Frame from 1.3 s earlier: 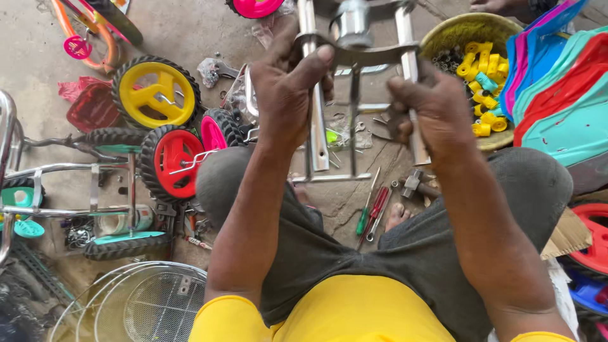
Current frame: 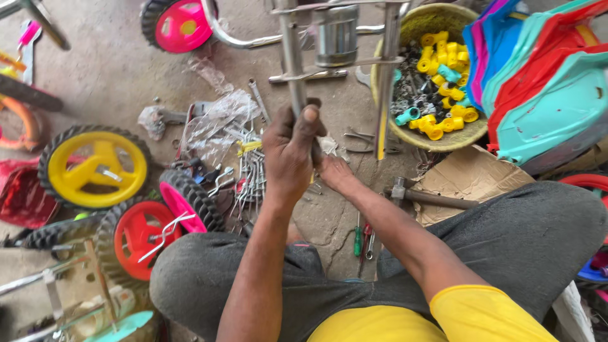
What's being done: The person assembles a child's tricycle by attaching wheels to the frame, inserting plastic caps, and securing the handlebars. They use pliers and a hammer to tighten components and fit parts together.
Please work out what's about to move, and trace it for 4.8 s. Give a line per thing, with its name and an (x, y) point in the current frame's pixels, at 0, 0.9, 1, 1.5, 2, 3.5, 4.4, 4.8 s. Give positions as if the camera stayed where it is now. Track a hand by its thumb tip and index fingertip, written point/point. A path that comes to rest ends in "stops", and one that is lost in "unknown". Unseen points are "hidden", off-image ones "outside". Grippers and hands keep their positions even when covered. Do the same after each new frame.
chrome tricycle fork and handlebar frame: (336, 40) (327, 18) (323, 23) (319, 12) (324, 17) (333, 27) (333, 19) (337, 16)
left hand: (310, 112)/(319, 109) (326, 108)/(323, 97) (323, 108)/(322, 97) (322, 103)/(322, 93) (327, 103)/(325, 93) (341, 117)/(335, 103) (343, 118)/(336, 101) (348, 116)/(337, 101)
right hand: (319, 163)/(319, 158) (414, 99)/(414, 91) (414, 100)/(413, 90) (411, 106)/(414, 98) (431, 84)/(430, 80) (422, 99)/(423, 90) (423, 110)/(420, 103) (436, 91)/(440, 89)

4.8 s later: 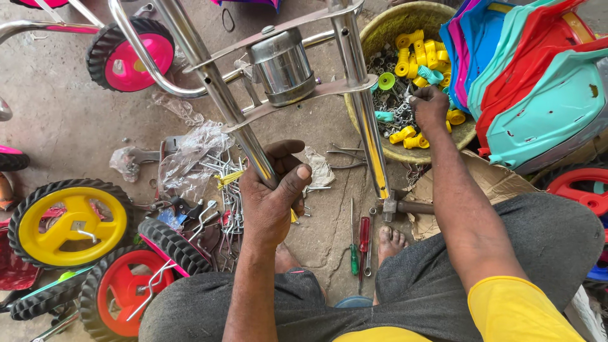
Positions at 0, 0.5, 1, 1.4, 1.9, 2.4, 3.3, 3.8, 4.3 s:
chrome tricycle fork and handlebar frame: (282, 66) (276, 63) (267, 62) (267, 61) (275, 65) (274, 57) (268, 87) (273, 88) (274, 88)
small metal bolt: hidden hidden hidden hidden hidden (407, 119) (296, 126) (297, 121) hidden
left hand: (308, 169)/(298, 147) (305, 168)/(298, 147) (300, 166)/(292, 145) (301, 166)/(293, 146) (299, 167)/(287, 139) (287, 157)/(285, 145) stops
right hand: (410, 98)/(414, 95) (381, 132)/(387, 119) (398, 128)/(391, 118) (383, 132)/(382, 122) (384, 126)/(387, 122) (417, 105)/(411, 94) (294, 132)/(305, 122) (297, 126)/(306, 118) (285, 127)/(287, 125)

